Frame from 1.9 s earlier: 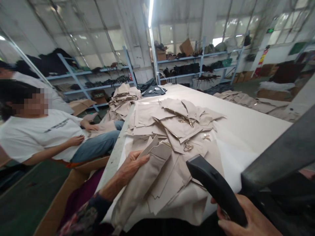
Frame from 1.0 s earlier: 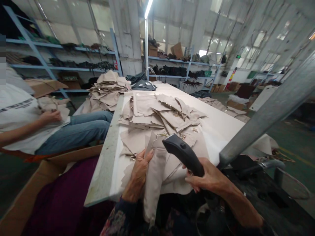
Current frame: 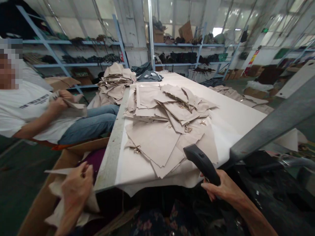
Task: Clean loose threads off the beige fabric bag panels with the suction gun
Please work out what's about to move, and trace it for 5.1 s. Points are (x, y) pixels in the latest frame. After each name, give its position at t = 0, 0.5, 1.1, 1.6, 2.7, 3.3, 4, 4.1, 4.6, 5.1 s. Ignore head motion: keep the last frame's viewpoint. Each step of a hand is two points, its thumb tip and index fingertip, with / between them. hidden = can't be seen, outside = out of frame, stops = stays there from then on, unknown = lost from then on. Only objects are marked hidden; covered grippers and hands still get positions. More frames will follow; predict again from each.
black suction gun: (202, 163) (212, 169) (184, 161) (157, 147) (189, 156) (184, 163) (166, 155) (163, 154) (189, 150) (194, 161)
beige fabric bag panel: (109, 193) (80, 208) stops
beige fabric bag panel: (152, 144) (154, 140) (140, 153) (124, 153) (132, 161) (139, 157) (129, 157) (129, 156) (136, 160) (136, 154)
right hand: (202, 183)/(201, 177) (210, 192)/(211, 187) (187, 185)/(189, 181) (158, 161)/(164, 163) (188, 173)/(191, 172) (185, 187)/(187, 183) (166, 174)/(170, 169) (164, 173)/(168, 168) (187, 170)/(189, 167) (192, 183)/(195, 179)

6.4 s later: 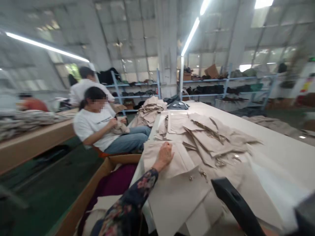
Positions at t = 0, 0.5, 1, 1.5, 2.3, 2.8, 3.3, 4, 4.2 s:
black suction gun: hidden hidden (227, 229) outside outside outside outside outside outside
beige fabric bag panel: (175, 184) (178, 199) (183, 230) outside outside outside outside (151, 200) (151, 199)

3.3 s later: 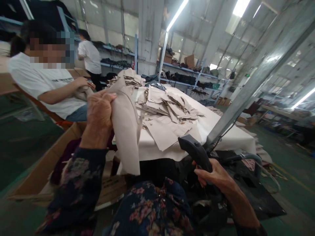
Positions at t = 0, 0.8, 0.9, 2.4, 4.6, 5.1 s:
black suction gun: (195, 151) (188, 147) (180, 142) (172, 125) hidden hidden
beige fabric bag panel: (147, 150) (136, 135) (136, 135) (136, 136) hidden hidden
right hand: (194, 169)/(194, 168) (186, 159)/(187, 158) (179, 154)/(180, 154) (171, 134)/(172, 135) unknown

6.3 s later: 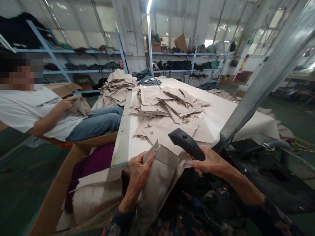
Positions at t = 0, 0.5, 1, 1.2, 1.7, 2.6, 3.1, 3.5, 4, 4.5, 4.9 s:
black suction gun: (187, 144) (195, 144) (190, 151) (177, 156) (161, 143) (167, 161) (163, 157) (180, 162) (181, 158) (189, 158) (172, 159)
beige fabric bag panel: (157, 184) (145, 162) (138, 150) (137, 150) (135, 151) (137, 154) (136, 152) (135, 152) (139, 157) (127, 147) (127, 147)
right hand: (188, 161)/(190, 161) (195, 161)/(196, 162) (191, 169)/(194, 169) (180, 173)/(184, 171) (164, 158)/(169, 158) (172, 177)/(177, 174) (168, 173)/(173, 170) (185, 181)/(188, 179) (185, 176)/(189, 175) (193, 181)/(197, 179) (179, 179)/(182, 178)

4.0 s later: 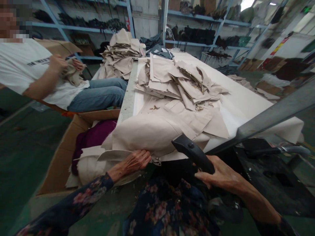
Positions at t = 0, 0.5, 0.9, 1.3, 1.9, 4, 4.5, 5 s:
black suction gun: (193, 153) (204, 155) (183, 154) (180, 134) (172, 125) (166, 120) (165, 104) (170, 104)
beige fabric bag panel: (143, 141) (129, 130) (129, 130) (128, 130) (129, 132) (100, 151) stops
beige fabric bag panel: hidden hidden hidden hidden (177, 111) (177, 111) (177, 111) (168, 115)
left hand: (149, 156)/(147, 160) (150, 152)/(148, 157) (154, 154)/(152, 158) (154, 155)/(152, 158) (154, 157)/(151, 159) (96, 119)/(96, 125) (139, 119)/(141, 124) (161, 117)/(160, 120)
right hand: (195, 174)/(200, 173) (206, 184)/(210, 181) (190, 180)/(193, 178) (183, 154)/(185, 155) (174, 143)/(179, 145) (167, 133)/(172, 135) (164, 114)/(171, 117) (166, 114)/(173, 117)

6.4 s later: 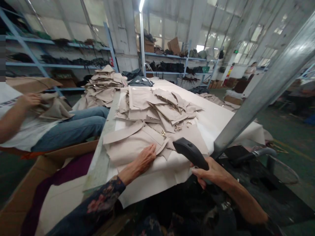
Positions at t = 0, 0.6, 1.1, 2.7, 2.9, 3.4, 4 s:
black suction gun: (191, 153) (167, 153) (168, 152) (153, 137) (146, 132) (147, 121) (155, 123)
beige fabric bag panel: (133, 144) (132, 147) (128, 148) (133, 155) (131, 157) (139, 155) (142, 162)
left hand: (153, 153)/(158, 153) (152, 159)/(155, 161) (152, 160)/(155, 162) (131, 131)/(138, 127) (133, 132)/(140, 126) (131, 135)/(138, 129) (136, 139)/(143, 133)
right hand: (192, 170)/(191, 169) (167, 166)/(172, 169) (168, 166)/(175, 170) (153, 151)/(156, 152) (146, 146)/(150, 147) (145, 134)/(152, 135) (151, 136)/(157, 138)

